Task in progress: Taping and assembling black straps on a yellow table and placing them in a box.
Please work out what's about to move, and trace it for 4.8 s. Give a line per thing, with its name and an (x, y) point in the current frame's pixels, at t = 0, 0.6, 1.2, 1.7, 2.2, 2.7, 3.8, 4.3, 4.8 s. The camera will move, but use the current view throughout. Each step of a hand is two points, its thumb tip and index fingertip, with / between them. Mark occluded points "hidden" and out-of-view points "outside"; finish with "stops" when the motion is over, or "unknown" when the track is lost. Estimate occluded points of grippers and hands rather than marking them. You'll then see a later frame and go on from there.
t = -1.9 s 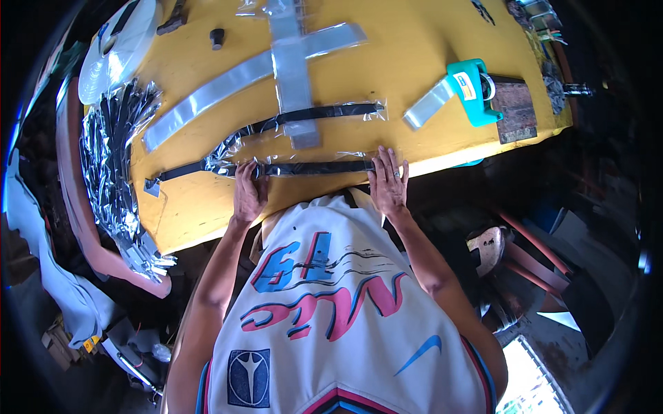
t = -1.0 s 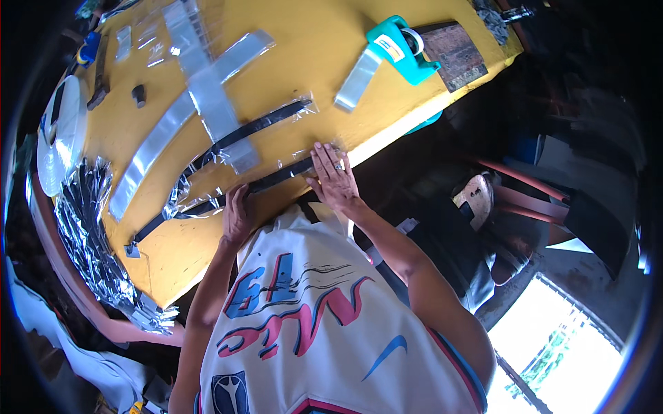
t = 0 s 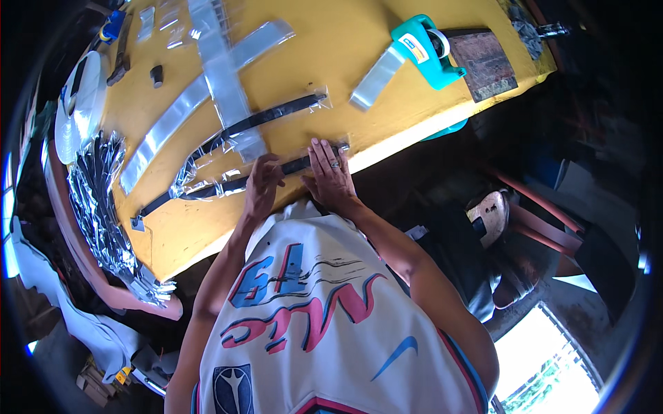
left hand: (276, 169)/(275, 158) (278, 171)/(274, 152) (284, 165)/(281, 142) (293, 166)/(291, 137) (293, 167)/(290, 137) (291, 167)/(287, 137) (302, 163)/(293, 127) (299, 163)/(279, 127) (284, 176)/(274, 148)

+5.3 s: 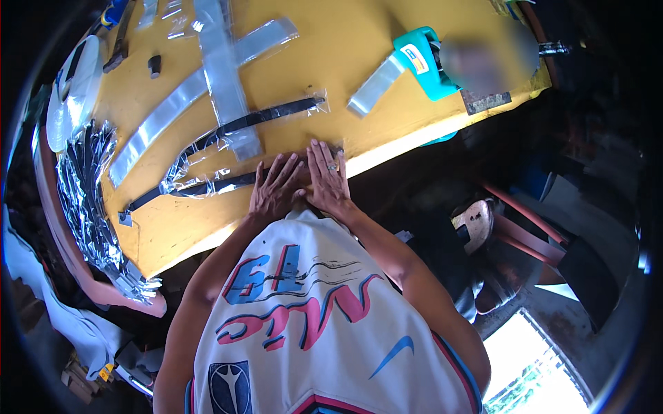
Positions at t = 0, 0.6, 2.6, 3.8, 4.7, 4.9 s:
black Y-shaped strap in clear sleeves: (167, 187) (165, 187) hidden (256, 152) stops
left hand: (301, 191)/(300, 164) (298, 188)/(296, 162) (43, 278)/(33, 276) (184, 162)/(177, 140) (151, 191)/(143, 186) (156, 198)/(139, 188)
right hand: (299, 189)/(312, 150) (350, 158)/(367, 129) unknown

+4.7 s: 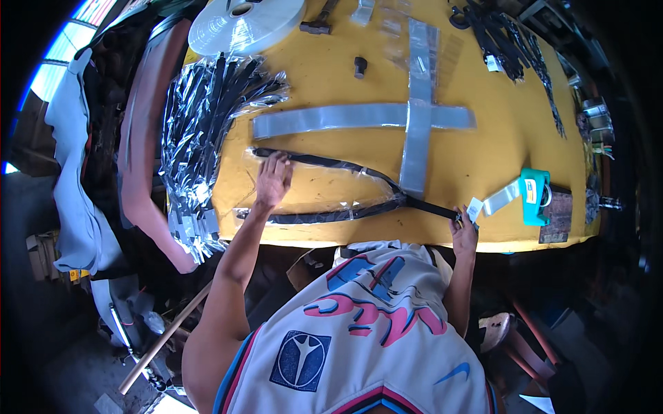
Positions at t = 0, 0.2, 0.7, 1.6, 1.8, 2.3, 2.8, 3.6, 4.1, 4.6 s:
left hand: (286, 167)/(284, 158) (289, 177)/(280, 156) (276, 184)/(273, 157) (261, 165)/(263, 156) (263, 170)/(263, 157) (251, 170)/(254, 156) (256, 164)/(258, 153) (259, 167)/(262, 151) (262, 159)/(248, 137) (269, 171)/(262, 149)

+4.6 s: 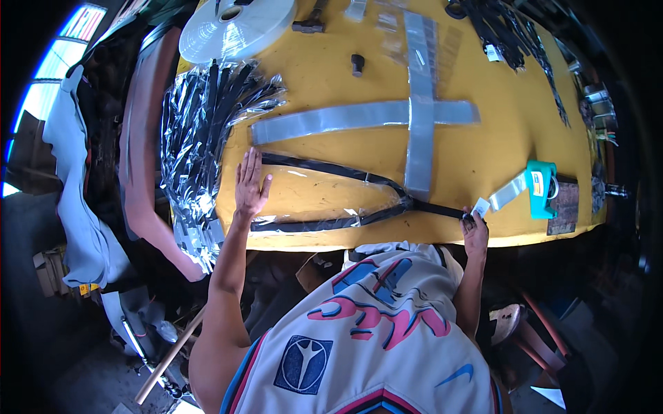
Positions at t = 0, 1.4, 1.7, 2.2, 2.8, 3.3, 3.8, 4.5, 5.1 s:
black Y-shaped strap in clear sleeves: (407, 203) (394, 195) (404, 199) (388, 194) (401, 200) (390, 198) stops
left hand: (271, 175)/(263, 153) (290, 172)/(276, 156) (381, 218)/(377, 192) (407, 210)/(410, 190) (430, 217)/(441, 198) (421, 203)/(415, 198) (413, 208)/(405, 189) (419, 204)/(420, 199) (421, 195)/(419, 192)
right hand: (476, 212)/(473, 207) (473, 213)/(475, 209) (480, 214)/(487, 209) (474, 214)/(476, 208) (459, 223)/(453, 224) (450, 202)/(450, 194) (455, 218)/(458, 207) (444, 219)/(445, 209) (432, 216)/(433, 216)

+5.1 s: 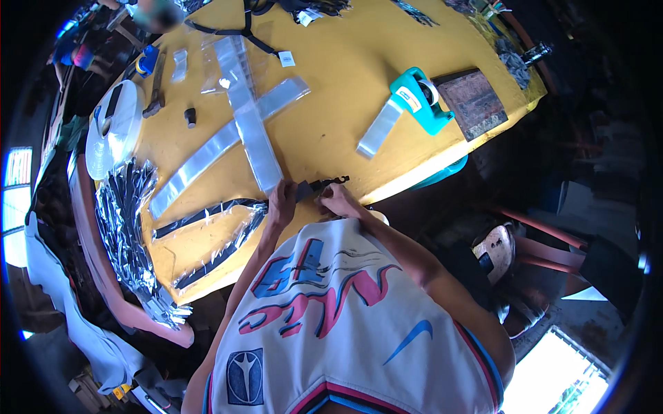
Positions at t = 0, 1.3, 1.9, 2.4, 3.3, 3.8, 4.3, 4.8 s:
left hand: (294, 186)/(292, 185) (307, 189)/(305, 186) (308, 188)/(307, 185) (302, 185)/(301, 183) (294, 191)/(293, 184) (303, 203)/(297, 179) (303, 202)/(289, 181) (296, 184)/(282, 173)
right hand: (319, 198)/(323, 197) (328, 195)/(342, 185) (341, 190)/(344, 181) (340, 190)/(338, 176) (333, 186)/(330, 177) (365, 172)/(366, 161) (381, 141)/(387, 128) (379, 126)/(380, 120)

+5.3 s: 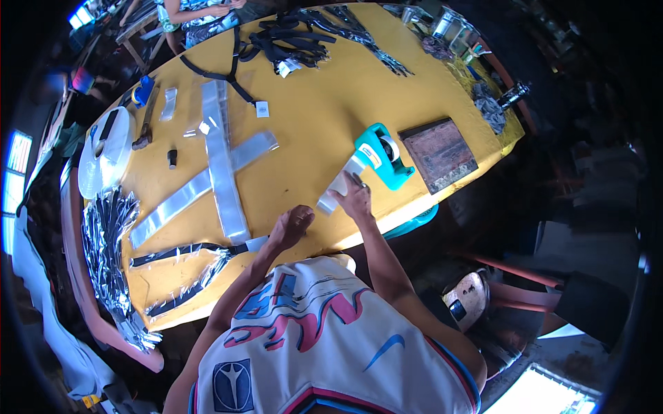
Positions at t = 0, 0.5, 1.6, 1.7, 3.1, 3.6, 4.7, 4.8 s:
short clear plastic sleeve: (340, 186) hidden (276, 217) (276, 218) (244, 224) (230, 226) (339, 223) (339, 223)
left hand: (310, 216)/(307, 214) (296, 226)/(296, 222) (272, 222)/(272, 220) (271, 225)/(271, 223) (240, 227)/(242, 227) (220, 224)/(226, 224) (296, 237)/(292, 223) (298, 240)/(295, 227)
right hand: (335, 184)/(343, 171) (362, 173)/(367, 168) (284, 223)/(286, 200) (281, 226)/(283, 201) (251, 226)/(251, 209) (248, 231)/(246, 201) (335, 223)/(337, 206) (335, 224)/(335, 209)

